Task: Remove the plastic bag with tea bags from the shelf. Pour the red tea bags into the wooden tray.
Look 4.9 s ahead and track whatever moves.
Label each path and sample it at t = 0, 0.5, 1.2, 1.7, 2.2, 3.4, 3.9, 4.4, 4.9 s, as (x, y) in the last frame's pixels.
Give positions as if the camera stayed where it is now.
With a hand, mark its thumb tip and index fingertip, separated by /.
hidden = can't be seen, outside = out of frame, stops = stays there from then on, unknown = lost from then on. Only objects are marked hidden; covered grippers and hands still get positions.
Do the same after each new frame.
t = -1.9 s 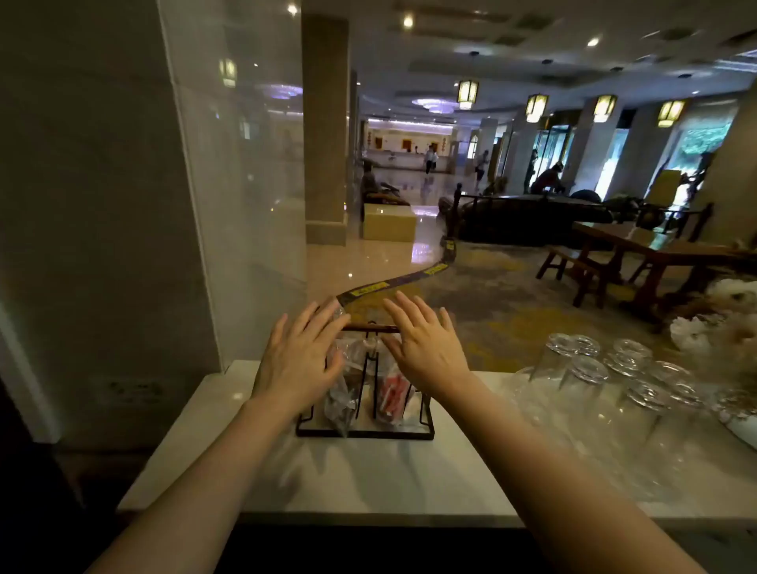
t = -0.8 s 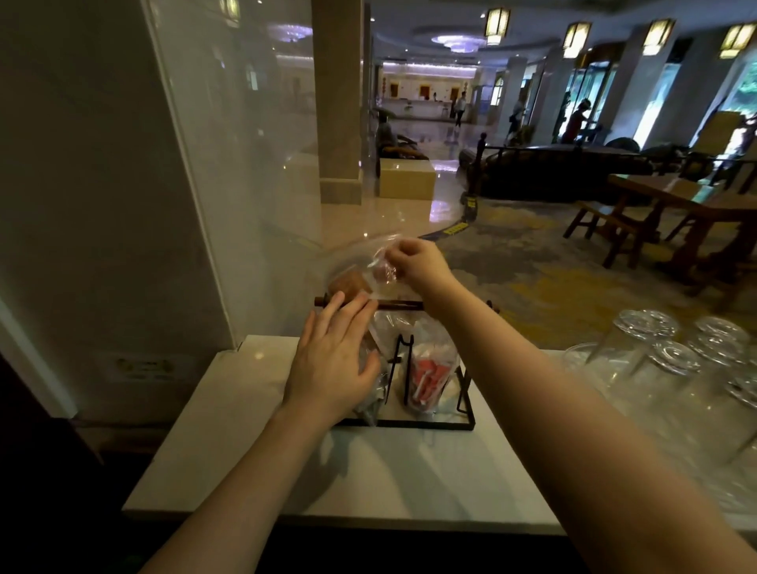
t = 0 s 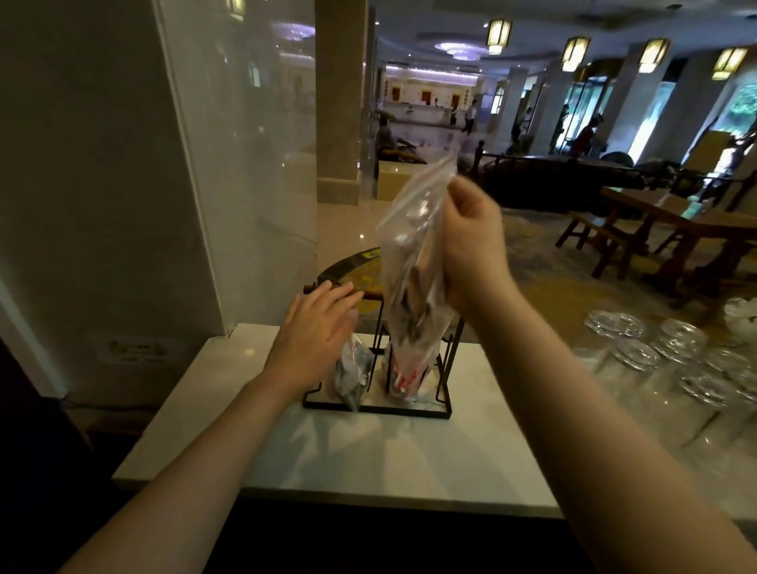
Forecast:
clear zip bag for brown tea bags: (416, 270) (322, 385) (289, 440) (330, 429) (343, 434) (373, 443) outside outside outside
clear zip bag for green tea bags: (352, 372) (349, 369) (344, 364) (401, 424) (389, 402) (403, 423) outside outside outside
clear zip bag for red tea bags: (408, 379) (408, 379) (408, 379) (408, 379) (424, 338) (533, 572) outside outside outside
bunch of red tea bags: (406, 383) hidden hidden hidden hidden (495, 505) outside outside outside
bunch of green tea bags: (351, 378) (348, 380) (344, 385) (406, 442) (388, 415) hidden hidden hidden hidden
bunch of brown tea bags: (416, 296) (317, 404) (285, 448) (331, 440) (344, 440) (373, 448) outside hidden hidden
left hand: (358, 307)/(369, 295) (301, 321)/(321, 327) (321, 344)/(326, 297) (350, 350)/(352, 300) (367, 362)/(370, 368) (395, 366)/(395, 376) outside outside outside
right hand: (435, 196)/(414, 198) (373, 310)/(362, 314) (359, 351)/(348, 349) (384, 345)/(370, 351) (404, 357)/(410, 333) (519, 429)/(545, 441) outside outside outside

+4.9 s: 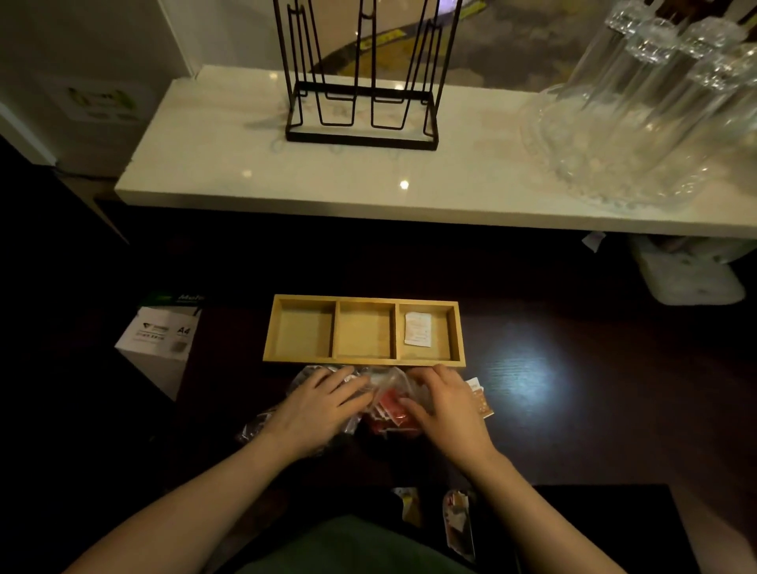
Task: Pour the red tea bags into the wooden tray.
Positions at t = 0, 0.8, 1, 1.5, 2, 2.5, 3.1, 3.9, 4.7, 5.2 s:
clear zip bag for brown tea bags: (265, 426) (293, 433) stops
clear zip bag for red tea bags: (390, 402) (406, 395) (396, 404) (411, 394) (419, 394) (422, 387) (393, 374) (235, 286) (240, 284) (256, 265)
bunch of red tea bags: (390, 412) (402, 407) (390, 414) (398, 408) (407, 402) (415, 395) (397, 387) (223, 290) (290, 319) (298, 330)
left hand: (330, 431)/(365, 395) (403, 370)/(402, 378) (409, 363)/(404, 379) (403, 358)/(406, 376) (408, 354)/(412, 372) (395, 376)/(389, 394) (336, 300)/(345, 316) (151, 271)/(167, 299) (175, 245)/(169, 282) (197, 227)/(184, 258)
right hand: (399, 397)/(406, 373) (411, 383)/(403, 375) (392, 391)/(389, 380) (401, 378)/(396, 371) (412, 366)/(413, 364) (464, 351)/(466, 351) (357, 326)/(378, 328) (314, 272)/(316, 278) (315, 307)/(319, 313) (335, 295)/(335, 304)

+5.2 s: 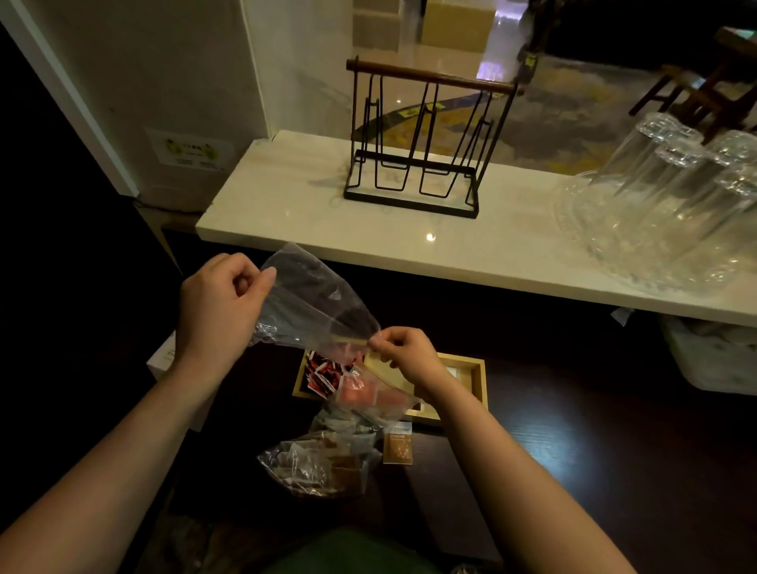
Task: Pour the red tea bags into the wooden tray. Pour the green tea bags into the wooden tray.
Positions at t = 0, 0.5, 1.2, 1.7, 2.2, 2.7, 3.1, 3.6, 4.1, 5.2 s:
clear zip bag for green tea bags: (355, 417) (355, 417) (383, 449) (382, 448) (372, 429) (368, 429) (357, 419) (355, 421) (349, 425) (384, 374)
clear zip bag for red tea bags: (310, 305) (406, 331) (535, 395) (528, 389) stops
red tea bag: (356, 392) (356, 392) (356, 392) (361, 397) (334, 377) (352, 368) stops
red tea bag: hidden (390, 397) (390, 397) (390, 397) (390, 397) (390, 397) (380, 390) (364, 378) (348, 365) hidden
left hand: (269, 268)/(254, 294) (324, 319)/(324, 328) (384, 454)/(391, 444) (365, 451)/(367, 453) (365, 443)/(370, 441) (371, 423)/(371, 420) (352, 403)/(349, 412) (351, 416)/(349, 416) (347, 412)/(343, 416) (402, 374)/(402, 377)
right hand: (371, 340)/(370, 349) (463, 351)/(457, 355) (560, 433)/(571, 450) (360, 401)/(371, 386) (342, 362)/(334, 352) (359, 359)/(351, 351) (386, 388)/(386, 377) (381, 401)/(380, 397) (341, 366)/(347, 361) (382, 389)/(385, 354)

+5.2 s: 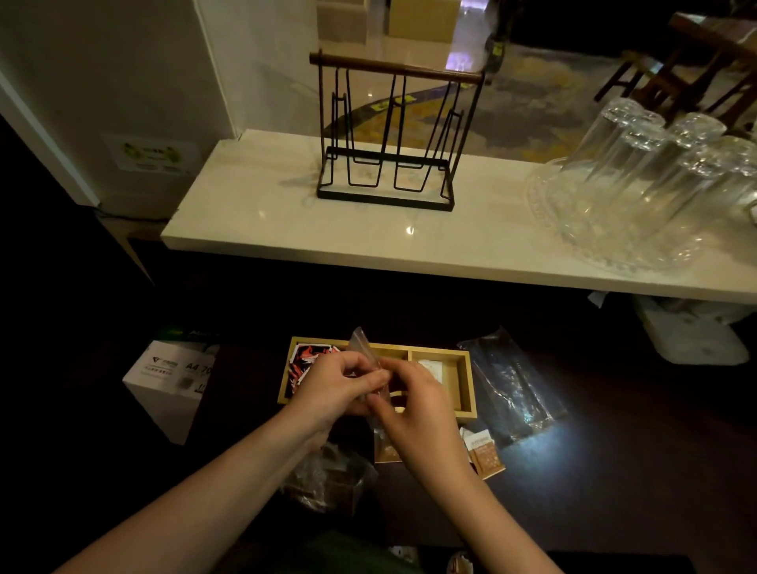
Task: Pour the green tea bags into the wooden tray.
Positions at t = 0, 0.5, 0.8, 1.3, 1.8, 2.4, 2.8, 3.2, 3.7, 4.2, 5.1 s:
clear zip bag for green tea bags: (368, 376) (377, 385) (385, 392) (395, 379) (358, 408) (330, 342) (320, 349) (322, 348) (351, 340) (367, 334) (495, 345)
bunch of green tea bags: hidden (380, 418) (386, 418) (388, 390) (357, 413) (314, 348) (302, 348) (334, 361) (376, 375) stops
left hand: (387, 373)/(387, 377) (382, 358)/(388, 371) (379, 354)/(389, 366) (364, 351)/(358, 372) (370, 338)/(370, 363) (291, 335)/(303, 346) (264, 319)/(262, 344) (273, 311)/(265, 333) (325, 297)/(307, 308) (357, 303)/(338, 305) (365, 402)/(367, 393)
right hand: (367, 391)/(369, 355) (389, 370)/(381, 351) (384, 357)/(378, 356) (449, 335)/(445, 333) (355, 357)/(355, 327) (372, 306)/(377, 293) (393, 334)/(387, 330) (390, 343)/(379, 336) (402, 349)/(390, 343) (407, 352)/(395, 347) (549, 369)/(545, 362)

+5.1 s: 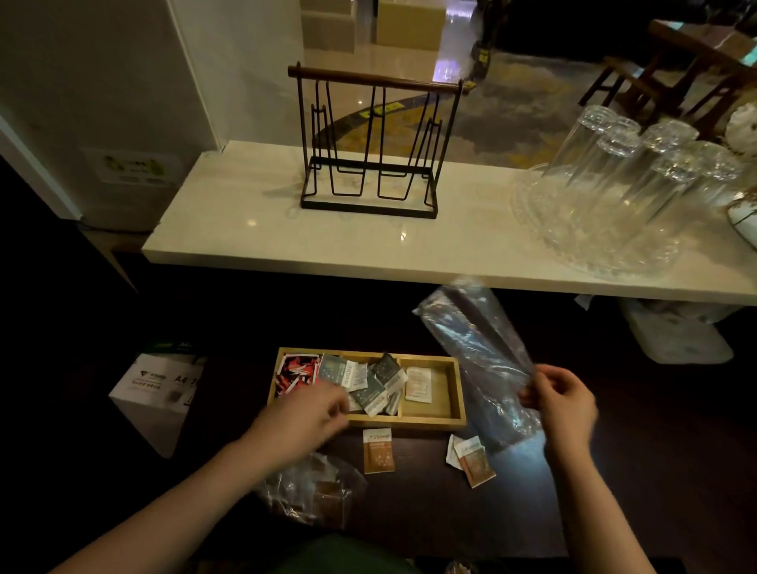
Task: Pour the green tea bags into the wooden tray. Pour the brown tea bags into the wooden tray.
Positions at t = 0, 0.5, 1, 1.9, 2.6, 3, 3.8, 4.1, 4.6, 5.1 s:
clear zip bag for brown tea bags: (312, 491) (321, 498) (309, 478) (313, 454) (318, 428) (336, 436) (334, 434) (331, 428) (346, 414) (364, 394)
clear zip bag for green tea bags: (479, 353) (507, 393) (514, 405) stops
bunch of brown tea bags: (315, 495) (323, 505) (304, 487) (307, 465) (313, 452) (344, 467) (342, 456) (341, 453) (351, 436) (361, 406)
left hand: (350, 414)/(352, 404) (343, 463)/(350, 457) (343, 438)/(336, 434) (328, 421)/(316, 427) (331, 392)/(309, 401) (324, 400)/(312, 398) (339, 392)/(341, 393) (329, 387)/(330, 393) (340, 379)/(338, 397) (326, 370)/(316, 391)
right hand: (534, 374)/(531, 368) (564, 417)/(556, 415) (385, 386)/(384, 359) (382, 392)/(377, 369) (353, 383)/(348, 359) (328, 390)/(328, 384) (332, 396)/(321, 375) (327, 390)/(321, 366) (346, 382)/(337, 370) (413, 349)/(411, 351)

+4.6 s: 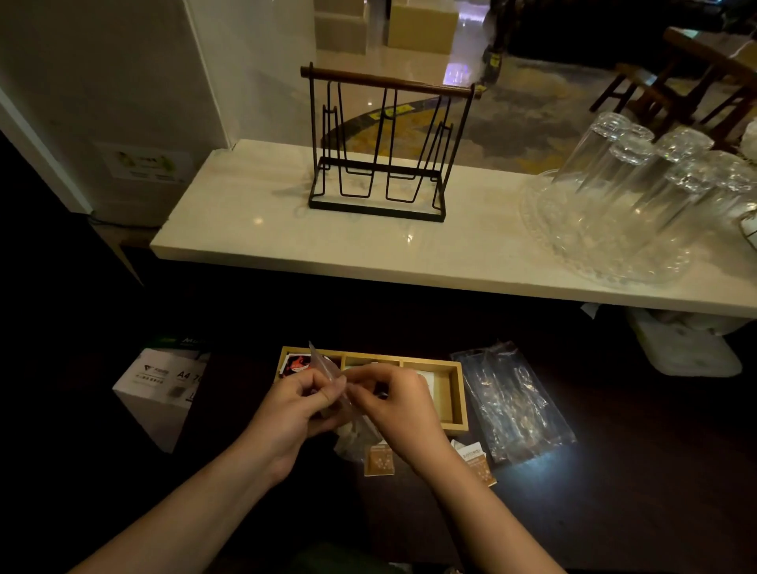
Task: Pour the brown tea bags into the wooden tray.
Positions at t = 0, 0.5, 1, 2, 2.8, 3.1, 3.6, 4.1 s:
clear zip bag for brown tea bags: (349, 417) (368, 397) (353, 428) (373, 360) (409, 358) (426, 350) (438, 331) (521, 372)
bunch of brown tea bags: (354, 438) (363, 409) (348, 440) (365, 359) (421, 379) (437, 388) (445, 392) (445, 392)
left hand: (344, 380)/(341, 398) (330, 371)/(319, 392) (354, 367)/(344, 388) (318, 327)/(329, 350) (385, 309)/(366, 338) (402, 302)/(394, 324) (402, 283)/(393, 307) (388, 403)/(388, 405)
right hand: (349, 384)/(340, 371) (417, 353)/(416, 355) (347, 394)/(345, 359) (432, 338)/(434, 337) (451, 359)/(451, 361) (462, 357)/(462, 359) (486, 347)/(486, 346) (574, 382)/(575, 373)

